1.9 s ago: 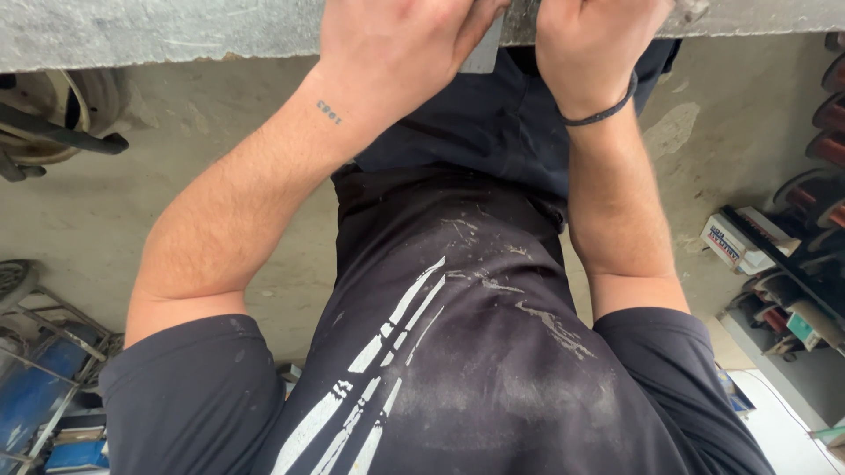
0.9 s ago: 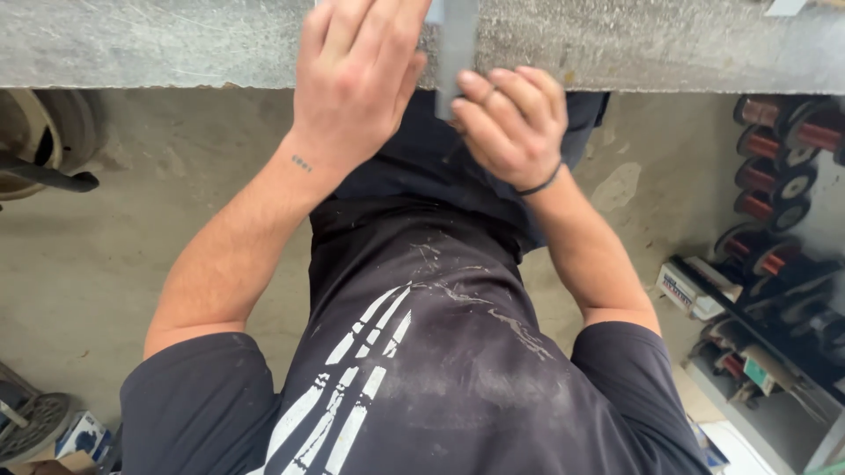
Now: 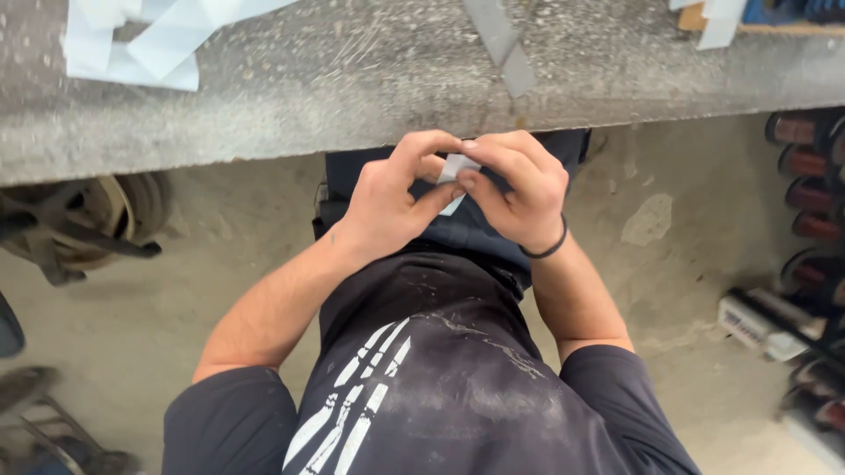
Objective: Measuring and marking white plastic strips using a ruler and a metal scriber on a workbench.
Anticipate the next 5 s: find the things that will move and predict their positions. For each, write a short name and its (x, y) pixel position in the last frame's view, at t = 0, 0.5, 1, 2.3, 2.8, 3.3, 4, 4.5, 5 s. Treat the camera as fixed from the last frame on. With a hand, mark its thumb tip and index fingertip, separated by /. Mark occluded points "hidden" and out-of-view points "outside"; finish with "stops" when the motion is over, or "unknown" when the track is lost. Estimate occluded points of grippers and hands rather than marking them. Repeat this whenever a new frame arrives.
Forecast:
white plastic strip: (454, 179) (462, 173) (449, 169) (461, 163) (463, 158) (476, 167) (473, 177) (490, 146) (500, 143)
left hand: (459, 190)/(451, 141) (461, 175)/(458, 145) (447, 172)/(435, 140) (448, 173)/(445, 170) (459, 158)/(458, 155) (474, 149)/(479, 136) (485, 158)/(481, 154) (485, 160)/(485, 149) (495, 154)/(492, 145)
right hand: (461, 168)/(475, 142) (469, 170)/(478, 152) (456, 162)/(460, 152) (464, 174)/(487, 163) (478, 183)/(501, 176) (494, 156)/(505, 148) (488, 155)/(498, 155) (505, 162)/(518, 153) (499, 156)/(515, 157)

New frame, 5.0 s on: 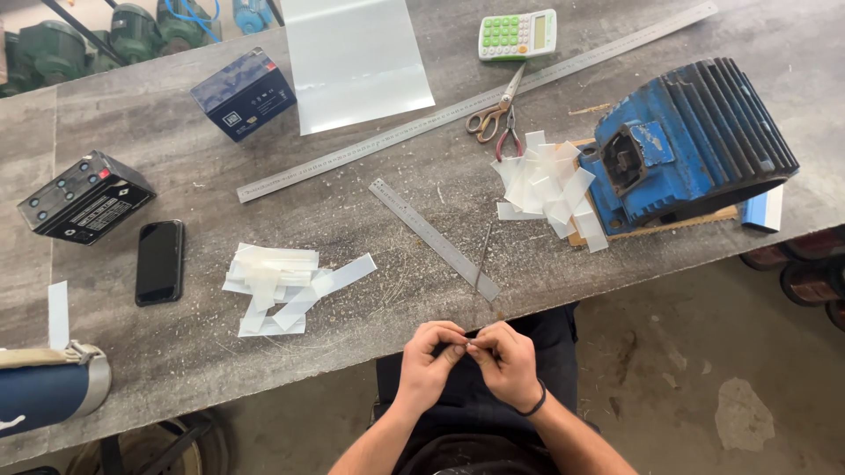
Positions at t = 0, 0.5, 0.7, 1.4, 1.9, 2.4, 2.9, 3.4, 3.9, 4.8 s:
short steel ruler: (433, 240) (433, 240) (433, 240) (391, 224) (399, 232) (396, 262) (380, 252) (379, 257) (384, 255) (387, 256)
nail-like metal scriber: (483, 257) (483, 257) (483, 257) (483, 257) (472, 285) (461, 313) (441, 327) (504, 288) (507, 275) (447, 260)
white plastic strip: (469, 340) (547, 249) (575, 191) (538, 187) stops
white plastic strip: (343, 277) (343, 277) (338, 270) (390, 267) (386, 294) (393, 288) (398, 285) (404, 282) (386, 286) (357, 293)
left hand: (463, 347)/(460, 341) (411, 317)/(407, 303) (373, 300)/(368, 284) (420, 311)/(405, 276) (397, 298)/(400, 283) (393, 298)/(392, 276) (415, 310)/(405, 280) (408, 298)/(404, 276) (411, 289)/(404, 268) (417, 307)/(403, 270)
right hand: (466, 347)/(476, 346) (557, 269)/(566, 270) (576, 226)/(586, 217) (448, 278)/(448, 260) (461, 315)/(460, 286) (455, 341)/(447, 334) (426, 348)/(418, 341) (505, 278)/(518, 270) (500, 277)/(525, 259) (421, 271)/(432, 263)

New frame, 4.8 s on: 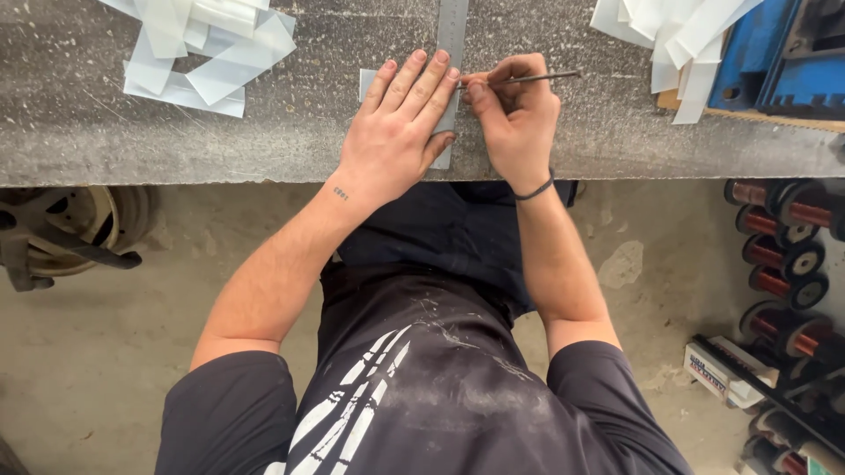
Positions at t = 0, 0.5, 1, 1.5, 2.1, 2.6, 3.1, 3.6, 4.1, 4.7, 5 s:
short steel ruler: (450, 40) (457, 40) (447, 44) (445, 81) (435, 117) (426, 125) (429, 114) (421, 122) (425, 115) stops
nail-like metal scriber: (522, 79) (522, 84) (520, 88) (517, 92) (499, 126) (524, 111) (524, 107) (499, 130) (517, 113) (507, 108) (503, 107)
white plastic strip: (371, 86) (374, 88) (372, 90) (374, 94) (366, 100) hidden hidden hidden (364, 101) (363, 99) (363, 93)
left hand: (450, 136)/(452, 71) (450, 132)/(455, 68) (450, 133)/(453, 71) (453, 137)/(453, 77) (444, 133)/(440, 83) (445, 132)/(443, 97) (445, 135)/(443, 94) (444, 133)/(440, 106) (442, 133)/(439, 89) (441, 132)/(441, 81) (443, 129)/(441, 75)
right hand: (479, 83)/(500, 77) (480, 81)/(497, 79) (478, 84)/(494, 82) (478, 87)/(491, 86) (469, 98)/(481, 100) (475, 101)/(489, 101) (475, 92)/(483, 98) (468, 107)/(483, 114) (475, 102)/(492, 103) (472, 87)/(485, 88) (473, 95)/(486, 94)

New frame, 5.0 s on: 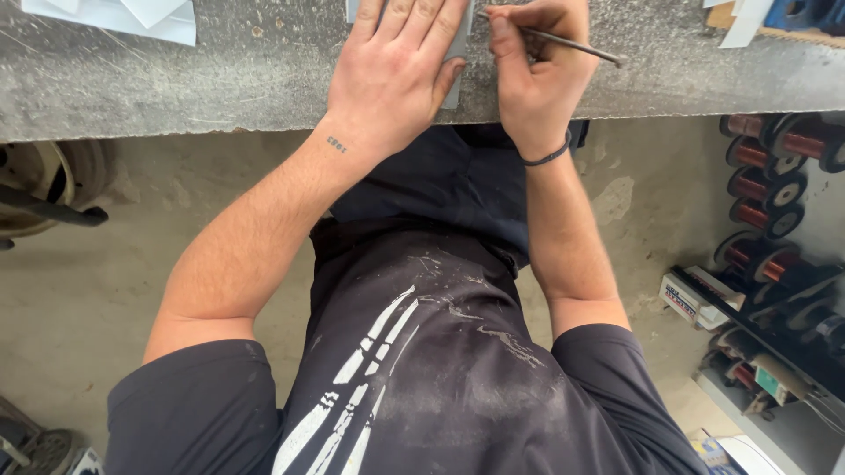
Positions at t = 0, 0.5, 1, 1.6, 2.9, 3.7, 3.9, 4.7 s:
short steel ruler: (457, 50) outside outside outside stops
nail-like metal scriber: (554, 38) (460, 87) outside outside stops
white plastic strip: (353, 11) outside (404, 110) (471, 199) (532, 245) (525, 285) (527, 268) (556, 266)
left hand: (456, 63)/outside (419, 56)/outside (412, 136)/(422, 130) (402, 150)/(408, 130) (480, 189)/(481, 182) (467, 223)/(467, 218) (474, 213)/(481, 205) (517, 241)/(530, 207)
right hand: (499, 16)/(516, 16) (460, 110)/(463, 93) outside (489, 159)/(488, 125) (503, 201)/(513, 194) (487, 231)/(504, 228) (496, 223)/(510, 218) (537, 207)/(542, 214)

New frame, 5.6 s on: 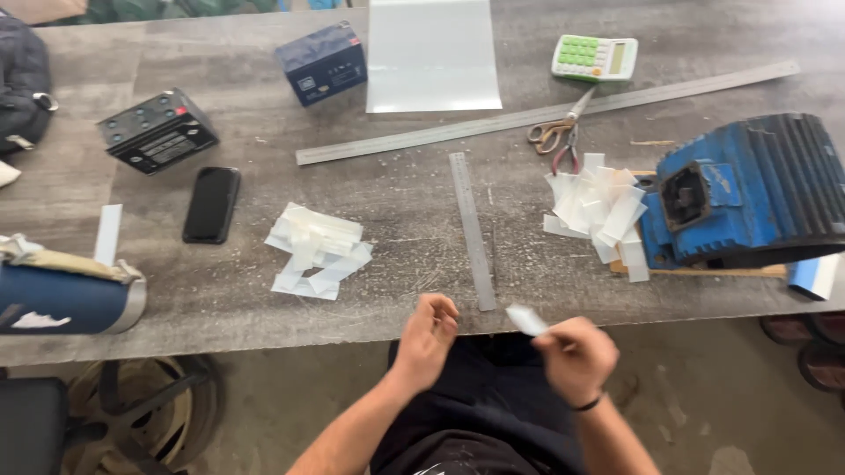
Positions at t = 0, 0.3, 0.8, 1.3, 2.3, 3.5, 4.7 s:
short steel ruler: (471, 231) (471, 231) (471, 231) (442, 245) (437, 240) (437, 228) (436, 230)
white plastic strip: (529, 321) (624, 244) (584, 183) (584, 183) hidden hidden hidden
white plastic strip: (339, 268) (339, 268) (308, 270) (311, 258) (401, 255) (414, 259) (407, 253)
left hand: (454, 315)/(452, 309) (393, 306)/(384, 300) (362, 315)/(346, 289) (381, 302)/(359, 263) (434, 286)/(422, 255) (435, 293)/(443, 266) (447, 296)/(442, 265)
right hand: (540, 330)/(552, 332) (623, 254)/(637, 242) (468, 315)/(477, 283) (462, 336)/(451, 330) (444, 333)/(441, 327) (449, 305)/(445, 296) (538, 272)/(524, 260)

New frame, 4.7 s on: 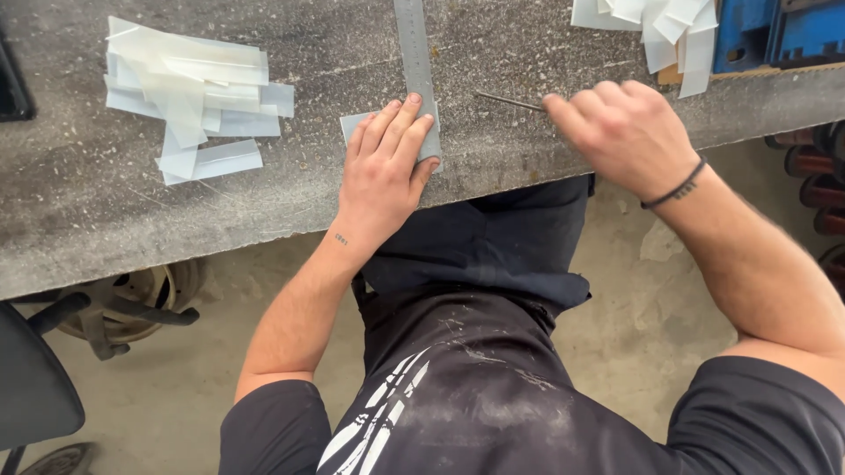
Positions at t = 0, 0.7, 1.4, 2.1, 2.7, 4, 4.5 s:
short steel ruler: (415, 59) (417, 71) (420, 76) (420, 85) (420, 95) (431, 144) (428, 154)
nail-like metal scriber: (526, 104) (500, 101) (494, 107) (487, 117) (487, 120) (488, 137) (484, 147)
white plastic strip: (372, 128) (369, 130) (364, 132) (364, 133) (362, 133) (362, 135) (355, 144)
right hand: (575, 124)/(555, 103) (454, 103)/(465, 98) (448, 101)/(464, 102) (445, 106)/(459, 106) (444, 108)/(459, 110) (442, 115)/(454, 119) (439, 121)/(453, 125)

